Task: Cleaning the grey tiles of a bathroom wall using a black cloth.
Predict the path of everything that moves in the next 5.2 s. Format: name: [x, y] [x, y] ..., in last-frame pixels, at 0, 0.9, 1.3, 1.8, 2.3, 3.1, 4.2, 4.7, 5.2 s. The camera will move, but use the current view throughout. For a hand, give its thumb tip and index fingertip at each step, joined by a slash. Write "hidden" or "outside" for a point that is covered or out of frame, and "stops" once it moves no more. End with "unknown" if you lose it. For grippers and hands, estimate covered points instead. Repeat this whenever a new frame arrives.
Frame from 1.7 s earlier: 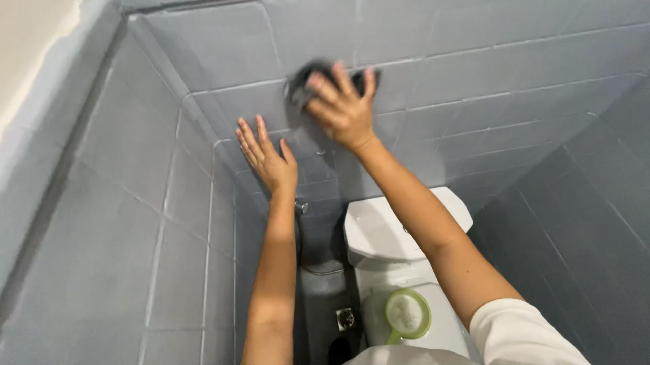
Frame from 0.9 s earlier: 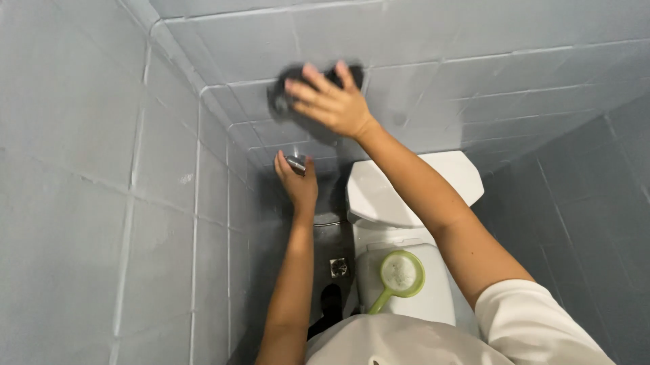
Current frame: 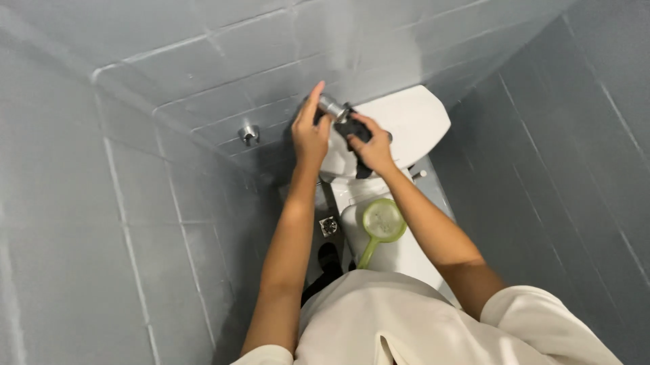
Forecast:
black cloth: [359, 137] [388, 134] [389, 131] [378, 133] [388, 139] [432, 130] [329, 152] [240, 155] [249, 150]
chrome bidet sprayer with hose: [333, 108] [423, 121] [398, 110] [391, 109] [392, 108] [435, 99] [408, 97] stops
left hand: [329, 116]/[322, 86] [355, 144]/[343, 121] [346, 141]/[333, 123] [340, 142]/[330, 125] [316, 142]/[313, 127] [319, 144]/[309, 135] [321, 142]/[304, 135] [253, 155]/[227, 144] [266, 163]/[260, 142]
right hand: [347, 140]/[351, 116] [413, 113]/[391, 117] [408, 116]/[397, 118] [378, 129]/[385, 106] [391, 124]/[391, 106] [446, 125]/[454, 97] [333, 127]/[341, 121] [303, 172]/[308, 151] [317, 184]/[311, 149]

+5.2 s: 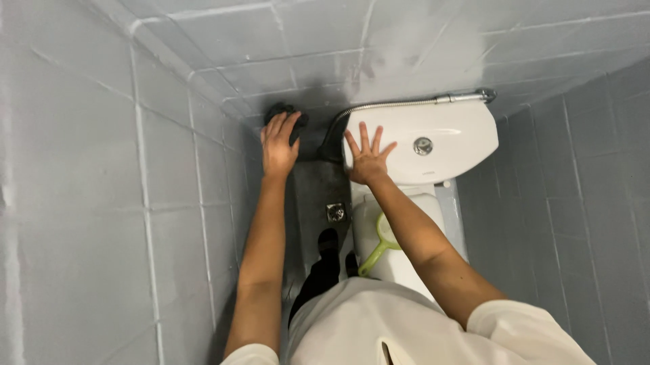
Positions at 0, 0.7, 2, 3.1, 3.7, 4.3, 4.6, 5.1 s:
left hand: [299, 137]/[300, 113] [312, 124]/[314, 113] [307, 132]/[290, 117] [298, 116]/[261, 117] [273, 107]/[271, 120] [299, 119]/[273, 123] [292, 125]/[273, 119] [292, 127]/[271, 122]

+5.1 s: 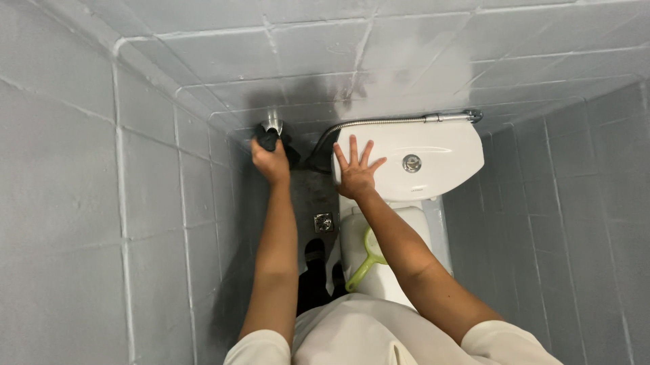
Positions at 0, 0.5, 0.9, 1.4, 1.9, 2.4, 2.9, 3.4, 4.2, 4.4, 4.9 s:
black cloth: [272, 140] [281, 129] [281, 132] [296, 151] [305, 143] [248, 128] [360, 109] [447, 19] [465, 37] [518, 32] [429, 13]
left hand: [279, 141]/[258, 135] [302, 128]/[269, 121] [283, 138]/[277, 119] [267, 132]/[275, 149] [281, 138]/[284, 142] [242, 111]/[221, 115] [364, 133]/[348, 101] [340, 56]/[339, 15] [352, 20]/outside [349, 17]/outside [344, 17]/outside
right hand: [337, 186]/[338, 144] [338, 188]/[338, 145] [337, 188]/[337, 145] [337, 186]/[338, 144] [337, 185]/[338, 143] [336, 185]/[340, 144] [372, 109]/[382, 100] [384, 37]/[428, 16] [422, 57]/[415, 42] [513, 29]/[536, 12] [449, 50]/[441, 28]

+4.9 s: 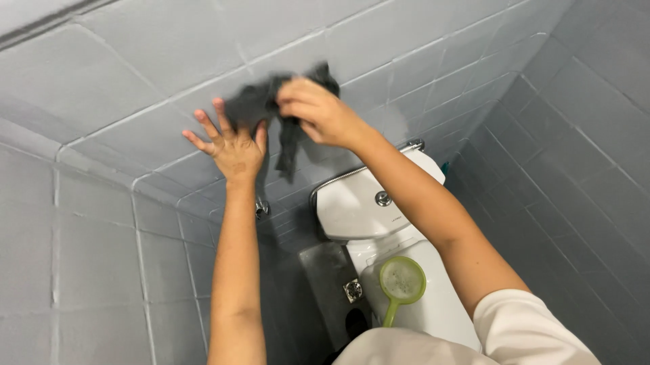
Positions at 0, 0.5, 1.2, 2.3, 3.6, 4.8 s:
black cloth: [279, 103] [336, 20] [349, 24] [318, 41] [338, 132] [342, 106]
left hand: [263, 120]/[244, 106] [268, 120]/[251, 104] [270, 121]/[253, 105] [255, 121]/[247, 102] [262, 101]/[261, 77] [293, 178]/[298, 160]
right hand: [306, 115]/[286, 108] [335, 18]/outside outside outside [348, 128]/[317, 129] [339, 111]/[371, 93]

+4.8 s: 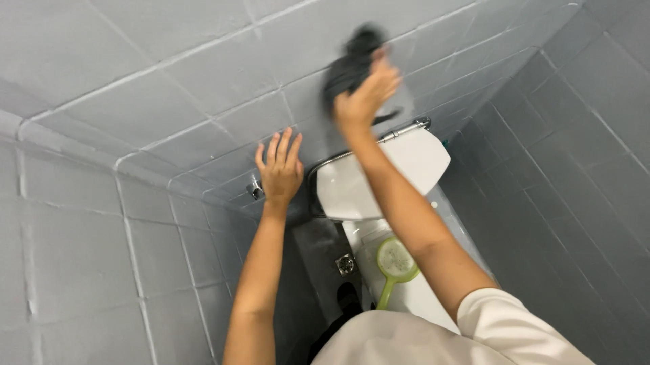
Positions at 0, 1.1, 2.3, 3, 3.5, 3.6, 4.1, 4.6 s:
black cloth: [351, 73] [315, 153] [346, 148] [373, 125] [368, 65] [362, 77] [333, 53] [335, 98]
left hand: [295, 153]/[302, 134] [304, 172]/[289, 172] [310, 165]/[303, 150] [324, 179]/[324, 169] [313, 180]/[316, 163] [311, 175]/[313, 156] [303, 183]/[304, 163] [315, 176]/[306, 161]
right hand: [346, 78]/[386, 59] [324, 152]/[332, 134] [352, 146]/[373, 130] [384, 110]/[410, 98] [361, 74]/[388, 42] [351, 84]/[364, 51] [342, 37]/[361, 14] [332, 78]/[348, 72]

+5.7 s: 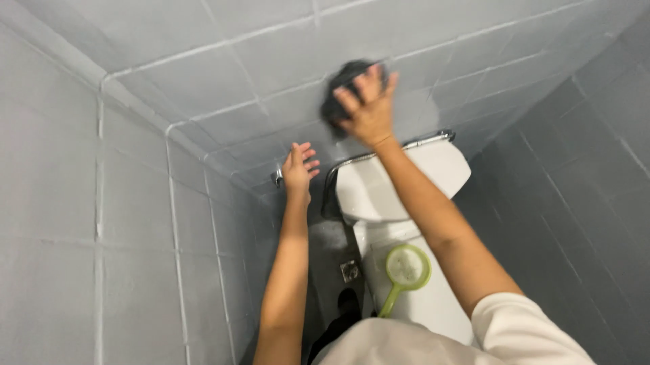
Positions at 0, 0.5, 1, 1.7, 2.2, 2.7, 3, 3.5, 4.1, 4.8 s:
black cloth: [350, 93] [303, 79] [360, 42] [433, 81] [369, 141] [420, 92] [404, 140] [425, 178] [417, 171] [399, 178]
chrome bidet sprayer with hose: [430, 140] [430, 140] [430, 140] [430, 140] [430, 140] [430, 140] [430, 140] [430, 140] [440, 141] [412, 150]
left hand: [293, 144]/[308, 142] [322, 171]/[328, 169] [318, 184]/[322, 181] [315, 193]/[318, 189] [326, 190]/[329, 187] [335, 184]/[338, 181] [360, 176]/[359, 165] [370, 172]/[367, 159] [384, 181]/[385, 176] [360, 198]/[370, 191]
right hand: [332, 110]/[336, 83] [282, 104]/[294, 80] [345, 39]/[393, 20] [416, 83]/[456, 72] [371, 134]/[397, 135] [411, 91]/[443, 93] [418, 127]/[427, 137] [437, 165]/[442, 169] [440, 157]/[429, 157] [395, 171]/[396, 169]

